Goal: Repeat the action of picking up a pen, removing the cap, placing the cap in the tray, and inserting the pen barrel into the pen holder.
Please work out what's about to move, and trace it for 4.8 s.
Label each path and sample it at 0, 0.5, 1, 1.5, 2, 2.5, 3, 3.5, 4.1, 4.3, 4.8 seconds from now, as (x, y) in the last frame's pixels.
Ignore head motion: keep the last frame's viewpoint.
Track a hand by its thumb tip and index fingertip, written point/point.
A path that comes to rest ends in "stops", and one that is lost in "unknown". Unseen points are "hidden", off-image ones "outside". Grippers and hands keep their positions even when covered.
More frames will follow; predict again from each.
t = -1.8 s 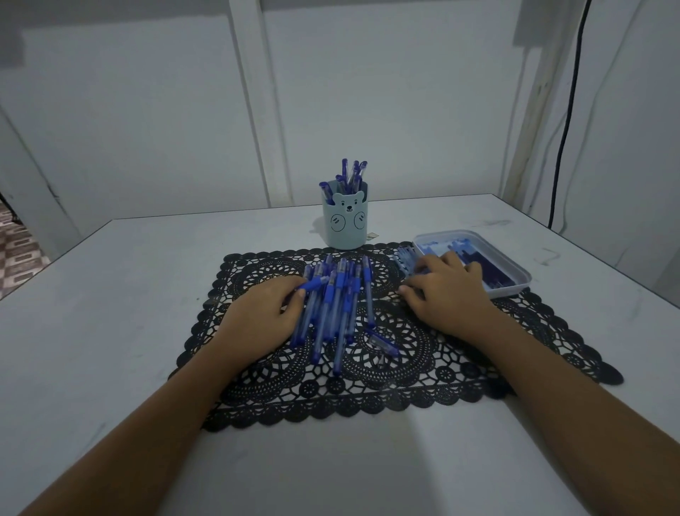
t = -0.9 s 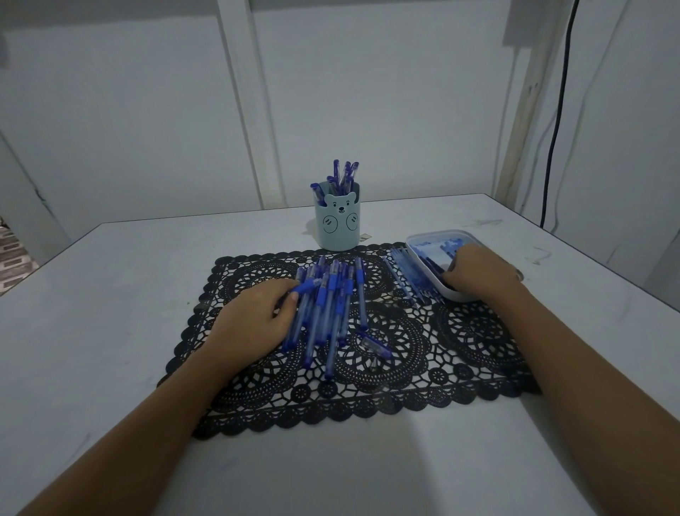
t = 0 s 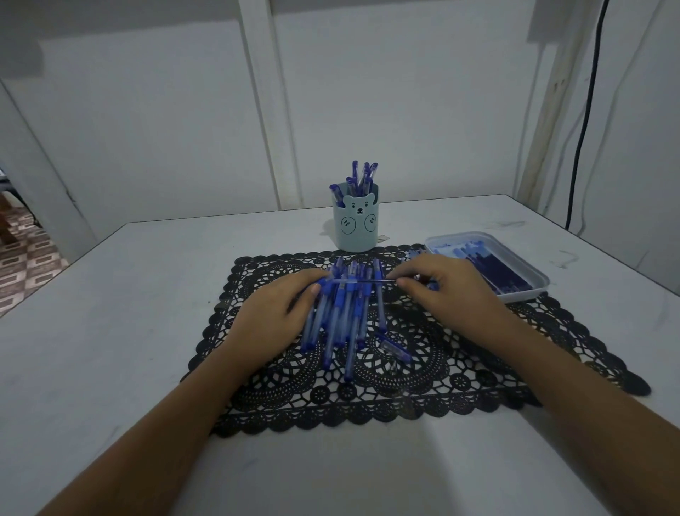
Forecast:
blue pen with rubber grip: (320, 283) (321, 283) (333, 298) (332, 297) (326, 294) (333, 299) (347, 311) (347, 313) (349, 311) (355, 313) (337, 303)
clear blue pen cap: (396, 349) (396, 349) (396, 349) (396, 349) (396, 349) (396, 349) (396, 349) (396, 349) (396, 349) (396, 349) (392, 324)
dark blue ink refill: (370, 280) (368, 280) (364, 292) (358, 291) hidden hidden hidden hidden hidden hidden hidden
small silver pen tip: hidden hidden hidden hidden (388, 363) (375, 291) (373, 307) (369, 309) (369, 307) (374, 308) (366, 297)
left hand: (317, 283)/(332, 271) (319, 285)/(335, 272) (344, 299)/(347, 288) (340, 298)/(345, 287) (332, 293)/(341, 285) (342, 301)/(348, 291) (358, 314)/(363, 301) (355, 315)/(361, 304) (359, 313)/(364, 302) (361, 310)/(366, 301) (345, 305)/(348, 295)
right hand: (398, 277)/(384, 272) (400, 278)/(385, 273) (379, 280)/(372, 270) (379, 289)/(360, 266) (380, 375)/(369, 366) (375, 290)/(368, 284) (368, 287)/(381, 324) (365, 306)/(374, 319) (365, 302)/(371, 311) (372, 296)/(381, 317) (375, 342)/(403, 335)

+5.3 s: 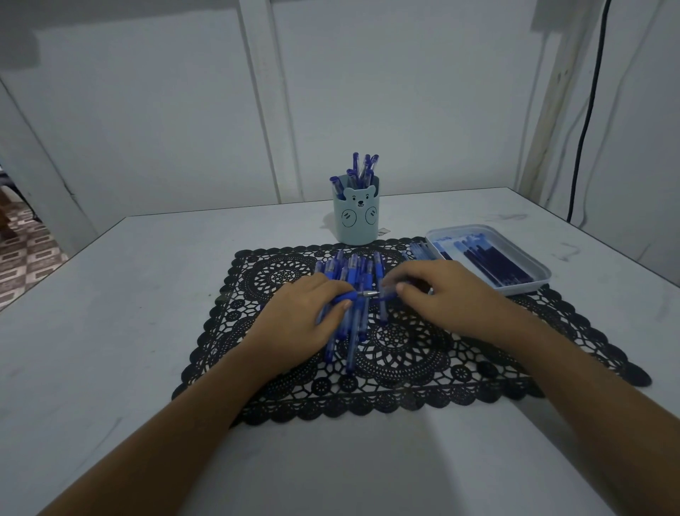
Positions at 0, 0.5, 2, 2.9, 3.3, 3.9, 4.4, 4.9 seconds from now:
blue pen with rubber grip: (341, 298) (346, 299) (341, 164) (339, 178) stops
blue pen with rubber grip: hidden hidden (313, 300) (309, 295) (298, 272) (345, 308) (345, 298) (336, 289)
clear blue pen cap: (389, 291) (371, 295) hidden hidden hidden hidden hidden hidden
clear blue pen cap: hidden hidden (320, 270) (315, 278) (310, 260) (365, 307) (370, 300) (393, 296)
left hand: (350, 299)/(354, 289) (353, 297)/(359, 291) (336, 161)/(339, 175) (316, 288)/(310, 276) (294, 278)/(294, 255) (361, 312)/(364, 303) (359, 301)/(354, 298) (338, 288)/(337, 285)
right hand: (390, 282)/(374, 286) (373, 294)/(362, 291) (375, 290)/(368, 264) (376, 289)/(368, 265) (376, 293)/(368, 264) (360, 310)/(359, 304) (363, 305)/(361, 296) (387, 297)/(374, 280)

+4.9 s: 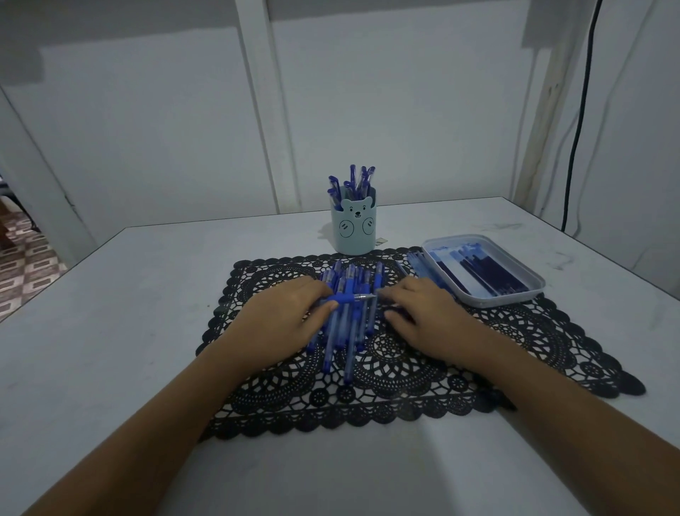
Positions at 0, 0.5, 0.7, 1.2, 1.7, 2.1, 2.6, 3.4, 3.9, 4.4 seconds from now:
blue pen with rubber grip: (334, 300) (347, 303) (347, 304) (348, 306) (339, 303) (335, 300) (346, 308) (315, 293) (319, 293) (320, 294)
dark blue ink refill: hidden hidden hidden hidden hidden hidden hidden hidden (466, 267) (449, 244)
pale empty ink refill: hidden hidden hidden hidden (367, 296) (361, 294) (368, 303) (417, 274) hidden hidden
small silver pen tip: (367, 297) (375, 299) (377, 302) (375, 302) (387, 285) (387, 326) hidden hidden hidden hidden
left hand: (336, 299)/(334, 295) (343, 300)/(346, 305) (348, 303)/(348, 305) (346, 304)/(345, 312) (335, 298)/(339, 313) (329, 295)/(333, 306) (342, 305)/(345, 316) (313, 294)/(317, 288) (315, 298)/(320, 290) (319, 297)/(321, 291)
right hand: (384, 307)/(371, 290) (365, 300)/(368, 301) (365, 305)/(369, 302) (369, 300)/(370, 300) (384, 282)/(381, 282) (385, 328)/(372, 318) (371, 295)/(364, 297) (424, 281)/(437, 278) (456, 273)/(465, 283) (469, 251)/(472, 257)

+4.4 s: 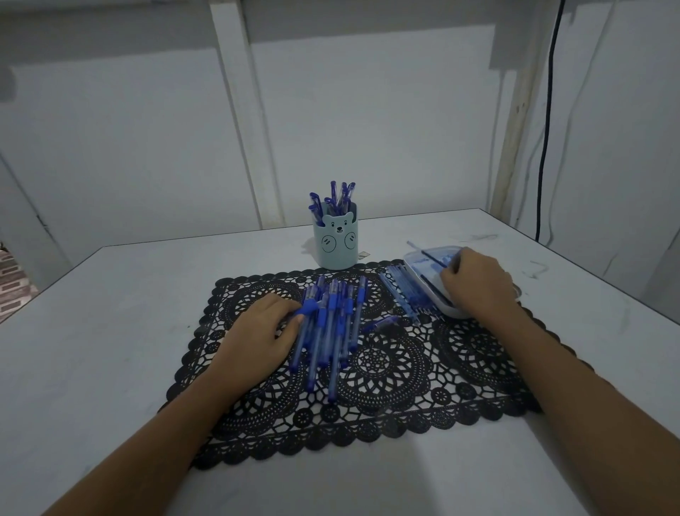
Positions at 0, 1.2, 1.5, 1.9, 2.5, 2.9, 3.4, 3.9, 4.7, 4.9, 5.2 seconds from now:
blue pen with rubber grip: (303, 311) (304, 307) (302, 307) (314, 310) (334, 315) (320, 310) (323, 312) (333, 316) stops
dark blue ink refill: (429, 256) (364, 297) (364, 299) (361, 306) (357, 310) hidden hidden hidden hidden hidden hidden
small silver pen tip: hidden hidden hidden hidden hidden (369, 336) (367, 300) (360, 310) (369, 314) (364, 316) (362, 316)
left hand: (302, 315)/(304, 307) (304, 314)/(307, 306) (302, 309)/(309, 305) (311, 314)/(315, 307) (332, 317)/(335, 310) (320, 313)/(326, 303) (324, 314)/(328, 304) (331, 318)/(334, 310) (337, 323)/(341, 314) (337, 324)/(341, 315) (333, 318)/(335, 314)
right hand: (448, 264)/(452, 269) (391, 292)/(388, 297) (389, 296)/(385, 303) (379, 301)/(374, 303) (360, 308)/(349, 292) (363, 335)/(357, 325) (370, 302)/(365, 297) (359, 301)/(362, 318) (357, 308)/(365, 322) (358, 308)/(365, 321) (358, 313)/(366, 328)

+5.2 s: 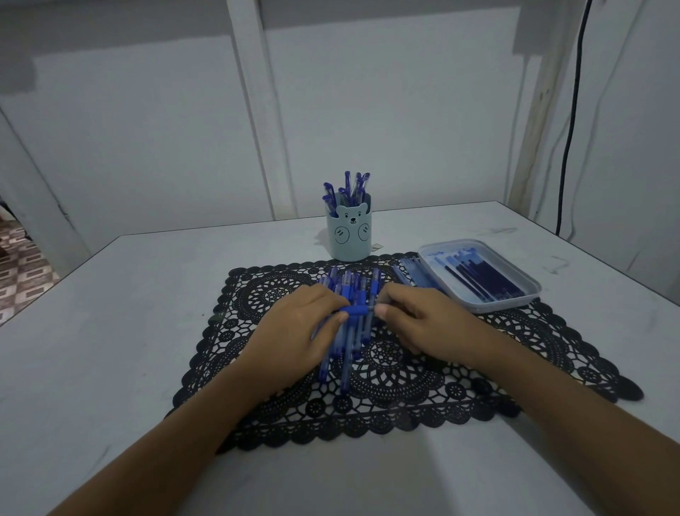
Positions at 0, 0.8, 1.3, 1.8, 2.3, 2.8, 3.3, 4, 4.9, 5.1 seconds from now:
blue pen with rubber grip: (348, 311) (336, 306) (346, 311) (343, 303) (305, 158) (329, 188) (327, 197) stops
blue pen with rubber grip: hidden hidden hidden hidden (315, 320) (315, 320) (315, 320) (309, 326) (354, 342) (355, 344)
clear blue pen cap: hidden (393, 301) (372, 307) (359, 301) (296, 131) hidden hidden hidden hidden hidden
clear blue pen cap: hidden hidden hidden hidden (324, 288) (324, 288) (324, 288) (318, 294) (369, 343) (369, 346)
left hand: (346, 310)/(348, 305) (337, 311)/(340, 301) (344, 312)/(348, 310) (352, 311)/(354, 287) (303, 148)/(301, 139) (330, 171)/(332, 164) (326, 242)/(329, 242) (321, 311)/(310, 318) (360, 338)/(368, 332) (365, 341)/(371, 333)
right hand: (371, 305)/(380, 320) (390, 299)/(385, 299) (372, 304)/(361, 304) (363, 299)/(355, 296) (366, 316)/(361, 281) (366, 319)/(360, 286) (368, 317)/(361, 284) (373, 317)/(365, 286) (367, 350)/(375, 349) (362, 352)/(373, 349)

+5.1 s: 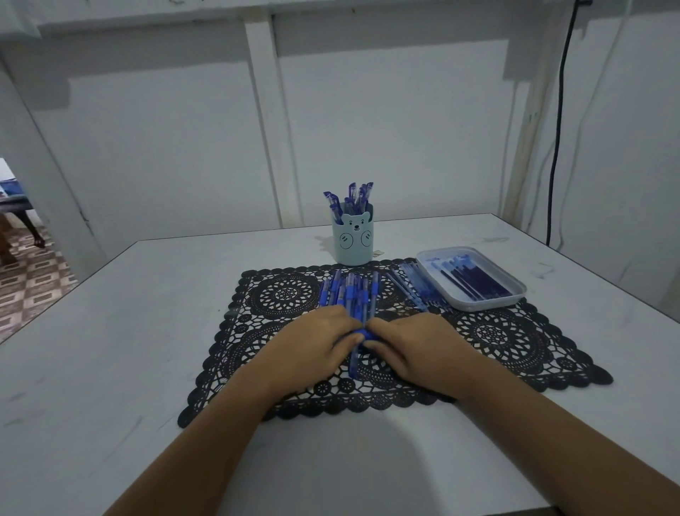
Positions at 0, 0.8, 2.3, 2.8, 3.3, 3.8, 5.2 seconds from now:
blue pen with rubber grip: (358, 333) (349, 316) (355, 318) (344, 311) (346, 312) (343, 309) (337, 306)
clear blue pen cap: (371, 335) hidden hidden (404, 325) stops
pale empty ink refill: hidden hidden hidden (370, 303) (374, 307) (386, 297) hidden
small silver pen tip: hidden (378, 311) (379, 313) (398, 296) hidden hidden (420, 333)
left hand: (367, 329)/(372, 325) (353, 317)/(355, 315) (358, 316)/(367, 306) (340, 304)/(348, 306) (344, 306)/(351, 299) (342, 305)/(349, 298) (334, 302)/(340, 293)
right hand: (365, 339)/(374, 339) (383, 303)/(377, 304) (374, 302)/(378, 321) (393, 294)/(391, 294) (385, 306)/(379, 304) (415, 278)/(408, 284) (447, 279)/(463, 290)

